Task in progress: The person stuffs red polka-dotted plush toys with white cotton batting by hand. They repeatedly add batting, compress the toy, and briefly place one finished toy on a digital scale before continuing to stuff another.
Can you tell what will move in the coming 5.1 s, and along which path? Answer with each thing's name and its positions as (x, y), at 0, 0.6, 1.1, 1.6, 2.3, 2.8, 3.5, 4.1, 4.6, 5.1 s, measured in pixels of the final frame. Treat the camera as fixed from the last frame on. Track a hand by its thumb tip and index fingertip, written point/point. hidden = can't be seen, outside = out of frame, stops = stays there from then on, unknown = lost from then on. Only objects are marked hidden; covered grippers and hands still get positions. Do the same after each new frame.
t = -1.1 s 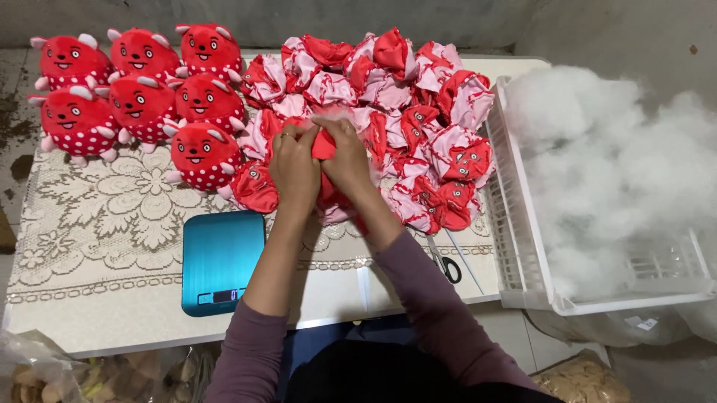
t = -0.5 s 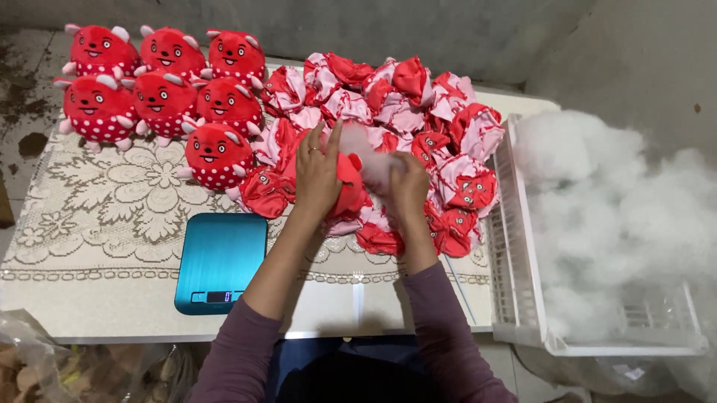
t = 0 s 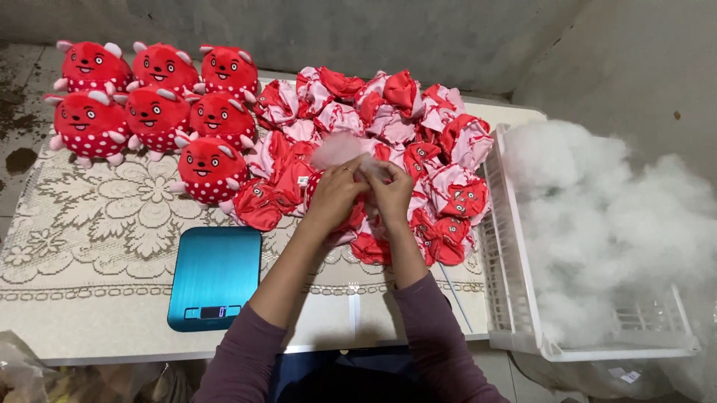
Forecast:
red polka-dot plush toy: (338, 201) (338, 206) (337, 205) (326, 198) (318, 184) (347, 176) (336, 179) (342, 177) (346, 170) (341, 181)
tuft of white cotton batting: (354, 157) (355, 161) (365, 162) (423, 161) (323, 201) hidden hidden hidden hidden hidden
left hand: (362, 195)/(370, 193) (354, 188)/(362, 187) (350, 187)/(363, 179) (320, 187)/(324, 133) (314, 188)/(310, 152) (363, 184)/(332, 147) (333, 183)/(303, 137) (340, 186)/(322, 147) (349, 178)/(331, 146) (343, 195)/(356, 136)
right hand: (362, 170)/(371, 161) (393, 157)/(399, 144) (381, 171)/(385, 158) (407, 148)/(414, 153) (331, 209)/(327, 193) (370, 173)/(356, 149) (337, 185)/(339, 181) (351, 168)/(340, 151) (349, 165)/(351, 139) (357, 179)/(350, 165)

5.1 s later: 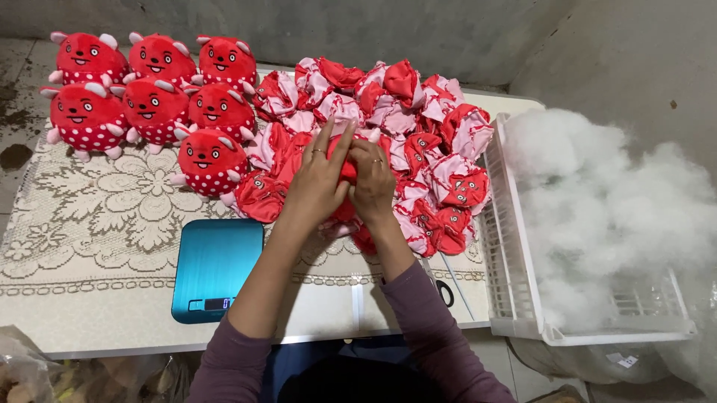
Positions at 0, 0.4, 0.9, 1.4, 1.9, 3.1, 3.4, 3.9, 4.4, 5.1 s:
red polka-dot plush toy: (341, 170) (346, 166) (350, 159) (349, 157) (341, 159) (345, 160) (348, 163) (344, 152) (310, 159) (340, 192)
left hand: (344, 184)/(356, 124) (332, 169)/(318, 125) (345, 173)/(340, 141) (337, 173)/(332, 140) (335, 166)/(319, 119) (330, 181)/(337, 136) (341, 188)/(353, 152) (343, 172)/(351, 132) (300, 151)/(302, 115) (350, 179)/(361, 156)
right hand: (356, 169)/(350, 154) (340, 168)/(365, 138) (352, 159)/(362, 126) (348, 172)/(358, 127) (345, 165)/(340, 123) (342, 170)/(353, 123) (341, 152)/(348, 136) (341, 144)/(346, 124) (365, 207)/(382, 166) (370, 147)/(368, 141)

